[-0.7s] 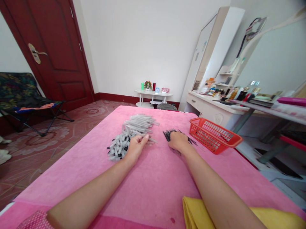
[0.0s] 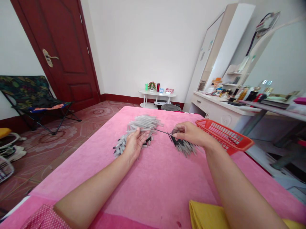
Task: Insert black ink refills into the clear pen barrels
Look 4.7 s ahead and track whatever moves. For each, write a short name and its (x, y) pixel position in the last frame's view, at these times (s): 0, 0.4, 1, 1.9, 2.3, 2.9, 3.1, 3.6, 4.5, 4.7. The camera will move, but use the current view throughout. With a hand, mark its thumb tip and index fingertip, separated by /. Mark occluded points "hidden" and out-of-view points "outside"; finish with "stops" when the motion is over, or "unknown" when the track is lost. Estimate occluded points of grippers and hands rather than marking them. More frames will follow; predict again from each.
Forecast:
clear pen barrel: (142, 130) (142, 130) (147, 132) (137, 126) (135, 126) (139, 128) (141, 130) (143, 131) (146, 132) (146, 133)
small pen tip: hidden hidden hidden hidden hidden hidden (149, 143) (153, 136) (157, 135) (157, 135)
left hand: (140, 128)/(142, 129) (141, 128)/(143, 130) (147, 130)/(150, 132) (135, 125)/(137, 124) (134, 125)/(136, 124) (138, 127)/(140, 127) (140, 128)/(142, 128) (143, 129)/(144, 129) (145, 130)/(146, 131) (146, 130)/(147, 131)
right hand: (176, 136)/(174, 138) (176, 137)/(174, 139) (170, 135)/(167, 136) (152, 151)/(144, 146) (154, 148)/(146, 141) (149, 147)/(147, 143) (150, 146)/(148, 144) (156, 141)/(151, 136) (157, 136)/(158, 134) (157, 136)/(158, 134)

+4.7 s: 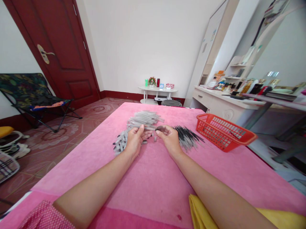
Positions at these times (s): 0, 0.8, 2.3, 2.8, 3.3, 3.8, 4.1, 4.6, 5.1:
clear pen barrel: (145, 128) (149, 132) (149, 131) (151, 131) (155, 125) (155, 126) (159, 123) (159, 124) (155, 125)
small pen tip: (156, 130) (159, 133) (157, 132) (158, 132) (161, 128) (162, 127) (167, 124) (167, 124) (164, 125)
clear pen cap with black clip: hidden hidden hidden hidden hidden hidden (139, 126) (136, 121) (140, 125)
left hand: (145, 125)/(146, 127) (149, 128)/(149, 128) (147, 127)/(148, 127) (149, 128)/(149, 128) (144, 135)/(145, 134) (145, 140)/(147, 140) (144, 129)/(145, 127) (142, 124)/(141, 119) (142, 124)/(140, 123)
right hand: (157, 132)/(157, 129) (159, 128)/(160, 135) (158, 128)/(158, 136) (157, 128)/(157, 136) (163, 125)/(163, 132) (163, 127)/(163, 128) (167, 124)/(167, 125) (167, 124)/(167, 125) (165, 125)/(164, 126)

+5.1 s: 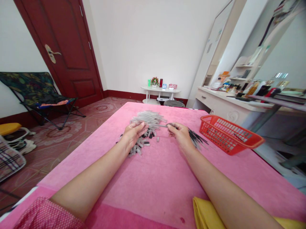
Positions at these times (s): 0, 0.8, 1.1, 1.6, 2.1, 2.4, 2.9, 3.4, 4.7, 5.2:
clear pen barrel: (158, 125) (165, 126) (166, 127) (165, 129) (167, 128) (171, 117) (217, 115) hidden hidden hidden
clear pen cap with black clip: (143, 125) (153, 133) (155, 135) (154, 134) (158, 135) (163, 132) hidden hidden hidden hidden
left hand: (145, 124)/(144, 123) (156, 127)/(154, 140) (159, 128)/(154, 139) (156, 132)/(155, 137) (159, 136)/(156, 139) (161, 136)/(160, 142) (138, 122)/(138, 122) (142, 132)/(145, 129) (149, 136)/(153, 133) (148, 135)/(153, 133)
right hand: (168, 126)/(168, 127) (176, 117)/(174, 119) (177, 117)/(175, 120) (175, 120)/(174, 123) (170, 120)/(169, 124) (165, 123)/(164, 129) (216, 119)/(220, 120) (158, 132)/(156, 129) (176, 137)/(178, 136) (177, 139)/(177, 138)

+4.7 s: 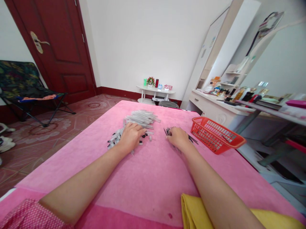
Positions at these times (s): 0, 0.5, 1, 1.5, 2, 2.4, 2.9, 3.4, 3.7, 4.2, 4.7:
clear pen barrel: (144, 131) (144, 130) (142, 129) (143, 132) (132, 121) (134, 122) (143, 129) (146, 131) (146, 132) stops
left hand: (142, 135)/(147, 133) (141, 135)/(146, 133) (139, 131)/(143, 130) (140, 135)/(146, 133) (134, 123)/(137, 120) (135, 124)/(139, 121) (140, 132)/(144, 130) (141, 134)/(145, 133) stops
right hand: (168, 137)/(170, 136) (170, 139)/(170, 138) (171, 136)/(170, 136) (168, 134)/(165, 134) (146, 140)/(141, 139) (142, 141)/(137, 141) (156, 133)/(154, 132) (153, 134)/(154, 132) (153, 135)/(154, 132) (154, 132)/(154, 137) (155, 132)/(155, 137)

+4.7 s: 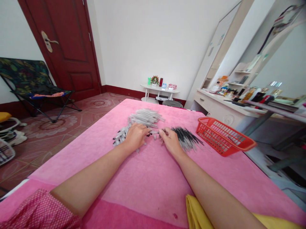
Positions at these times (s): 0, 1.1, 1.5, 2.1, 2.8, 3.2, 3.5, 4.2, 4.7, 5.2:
clear pen barrel: (153, 132) (153, 132) (153, 132) (153, 132) (159, 125) (155, 126) (153, 127) (153, 126) (152, 127) (155, 125)
small pen tip: (160, 132) (159, 133) (159, 132) (159, 134) (166, 129) (165, 129) (163, 130) (163, 130) (162, 130) (165, 127)
clear pen cap with black clip: hidden hidden hidden hidden hidden (142, 125) (140, 123) (138, 119) (139, 122) (142, 123)
left hand: (146, 134)/(150, 134) (146, 134)/(150, 134) (148, 133)/(151, 135) (146, 134)/(151, 135) (147, 142)/(147, 140) (144, 129)/(146, 128) (141, 126)/(145, 124) (142, 119)/(140, 116) (143, 120)/(142, 120) (146, 123)/(143, 122)
right hand: (160, 131)/(160, 136) (159, 131)/(159, 140) (159, 131)/(160, 138) (160, 130)/(159, 139) (168, 127)/(166, 132) (166, 129)/(165, 132) (164, 130)/(164, 134) (163, 130)/(164, 134) (163, 130)/(163, 135) (166, 127)/(165, 131)

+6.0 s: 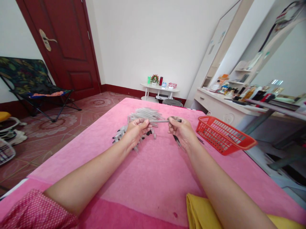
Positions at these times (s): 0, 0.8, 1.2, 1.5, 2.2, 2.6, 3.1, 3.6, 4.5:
clear pen barrel: (160, 122) (221, 120) hidden hidden hidden hidden hidden hidden hidden
black ink refill: hidden hidden hidden hidden hidden hidden hidden (171, 134) (166, 130)
left hand: (152, 122)/(149, 123) (143, 120)/(143, 121) (142, 129)/(145, 125) (148, 132)/(149, 124) (148, 133)/(149, 126) (148, 133)/(149, 127) (145, 130)/(151, 126) stops
right hand: (169, 119)/(169, 121) (218, 121)/(220, 119) (183, 123)/(181, 119) (162, 138)/(158, 128) (160, 136)/(157, 134) (158, 136)/(155, 132) (163, 129)/(160, 130) (174, 139)/(176, 137) (175, 131)/(171, 130)

